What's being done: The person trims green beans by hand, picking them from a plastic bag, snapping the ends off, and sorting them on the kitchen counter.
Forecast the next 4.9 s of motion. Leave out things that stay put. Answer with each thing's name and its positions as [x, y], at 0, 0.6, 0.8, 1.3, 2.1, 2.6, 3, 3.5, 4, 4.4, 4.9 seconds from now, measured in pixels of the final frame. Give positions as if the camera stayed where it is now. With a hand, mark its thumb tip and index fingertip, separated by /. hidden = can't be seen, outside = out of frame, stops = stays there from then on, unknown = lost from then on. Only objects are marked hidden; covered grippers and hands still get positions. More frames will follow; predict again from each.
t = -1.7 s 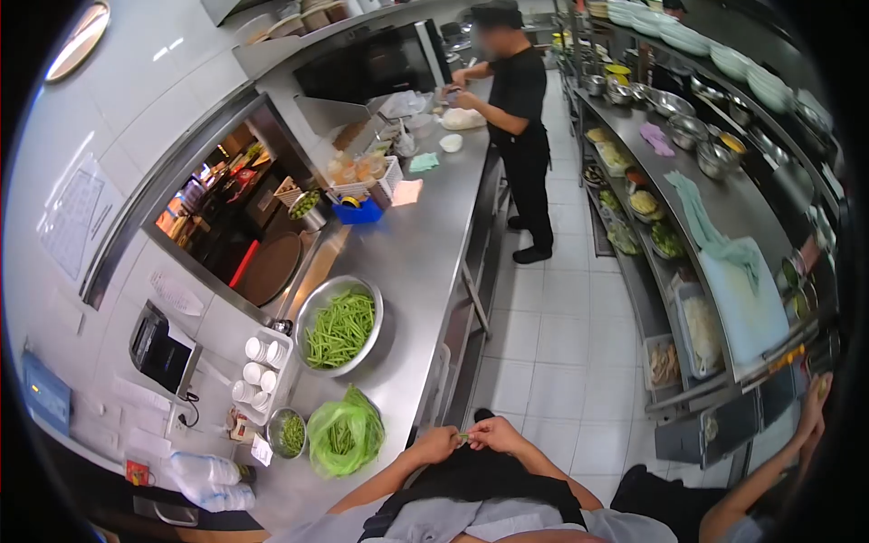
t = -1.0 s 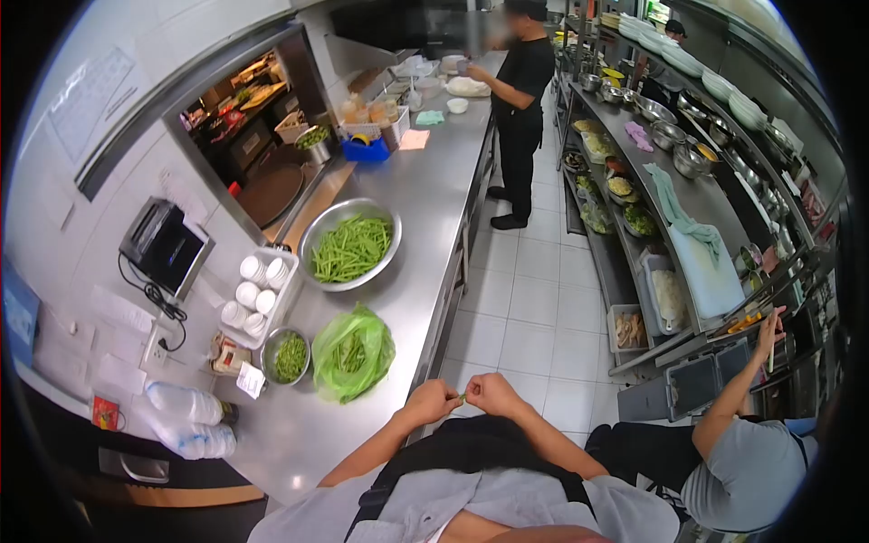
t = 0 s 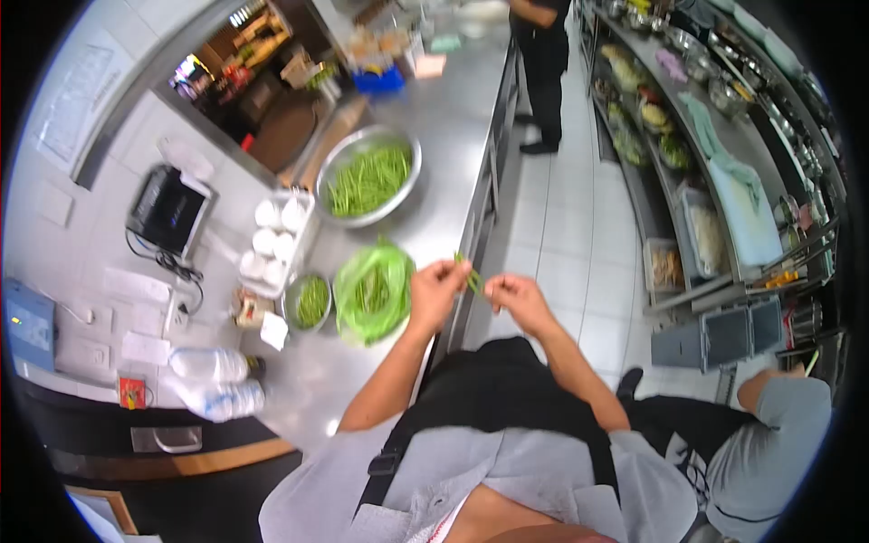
small bunch of green beans: [468, 274] [492, 263] [493, 264] [476, 280] hidden hidden hidden hidden hidden hidden hidden
left hand: [467, 264]/[465, 275] [494, 258]/[492, 256] [494, 261]/[494, 257] [473, 271]/[479, 273] [365, 176]/[364, 181] [382, 306]/[361, 293] [386, 306]/[368, 300] [362, 273]/[368, 278] [356, 288]/[364, 285] [356, 310]/[356, 301] [368, 306]/[366, 293]
right hand: [493, 285]/[486, 289] [512, 275]/[504, 277] [512, 276]/[505, 279] [569, 335]/[571, 328] [552, 359]/[549, 358] [570, 362]/[572, 359] [526, 343]/[529, 351] [554, 366]/[555, 371] [548, 338]/[546, 341] [413, 308]/[404, 297] [378, 294]/[375, 291]

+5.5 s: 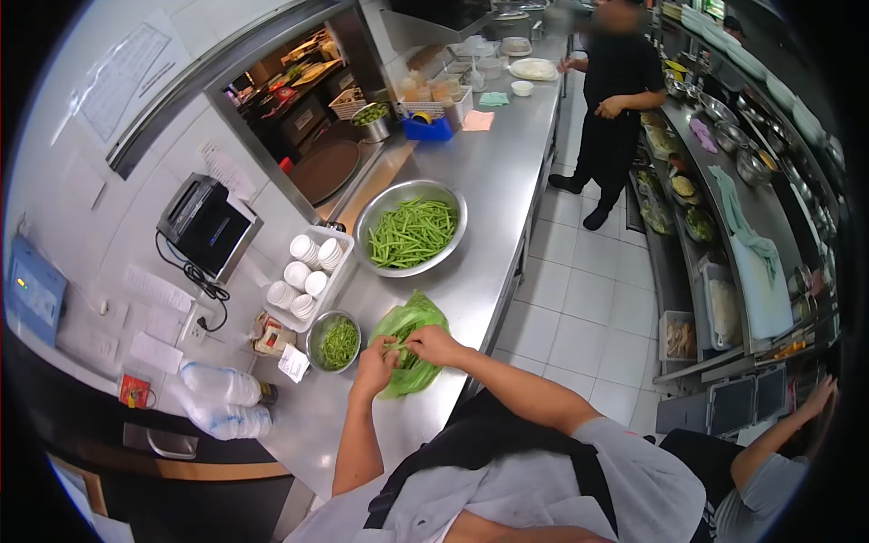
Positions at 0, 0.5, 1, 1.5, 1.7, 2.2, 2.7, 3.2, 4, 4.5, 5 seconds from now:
small bunch of green beans: [398, 346] [406, 347] [416, 353] [457, 330] [472, 333] [491, 337] [527, 337] [554, 348] [467, 313] hidden hidden
left hand: [396, 352]/[394, 348] [404, 354]/[405, 344] [418, 357]/[416, 355] [455, 324]/[460, 321] [472, 324]/[475, 321] [494, 329]/[493, 328] [531, 335]/[527, 332] [554, 358]/[553, 349] [467, 320]/[471, 313] [418, 356]/[406, 342] [405, 361]/[402, 352]
right hand: [409, 346]/[406, 344] [420, 350]/[419, 350] [430, 353]/[432, 348] [494, 335]/[484, 337] [493, 347]/[485, 353] [511, 347]/[503, 349] [532, 371]/[527, 374] [561, 359]/[554, 362] [595, 454]/[594, 455] [589, 400]/[586, 401] [548, 425]/[546, 428]

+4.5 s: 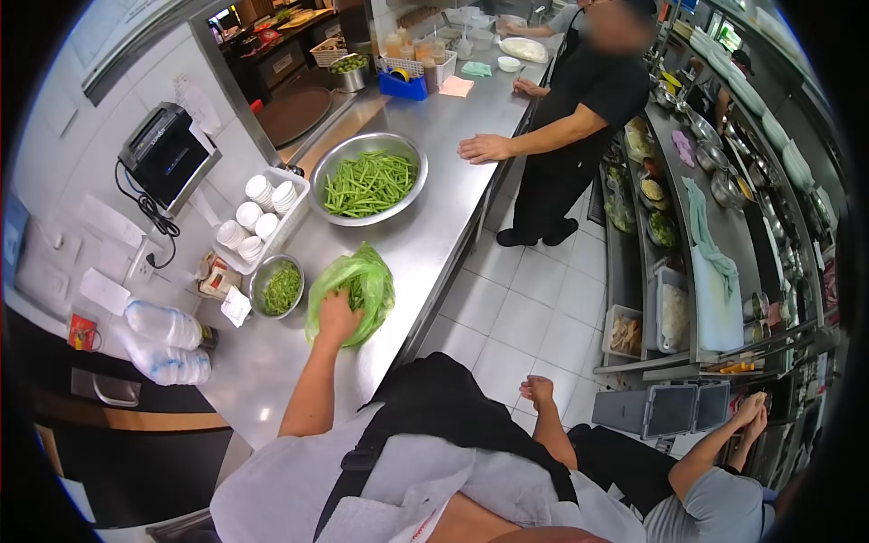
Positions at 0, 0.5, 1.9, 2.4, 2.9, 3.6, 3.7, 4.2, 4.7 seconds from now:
small bunch of green beans: hidden hidden [411, 396] [426, 391] [454, 368] [540, 346] [547, 343] [543, 362] [527, 356]
left hand: [359, 309]/[348, 293] [345, 312]/[343, 303] [409, 400]/[409, 398] [423, 393]/[418, 388] [451, 375]/[446, 369] [551, 337]/[545, 340] [556, 335]/[553, 333] [556, 355]/[550, 353] [535, 352]/[539, 347]
right hand: [528, 378]/[525, 378] [485, 398]/[482, 401] [417, 399]/[417, 389] [436, 391]/[433, 392] [456, 370]/[452, 374] [559, 369]/[553, 360] [567, 371]/[556, 363] [551, 364]/[543, 367] [524, 374]/[515, 373]

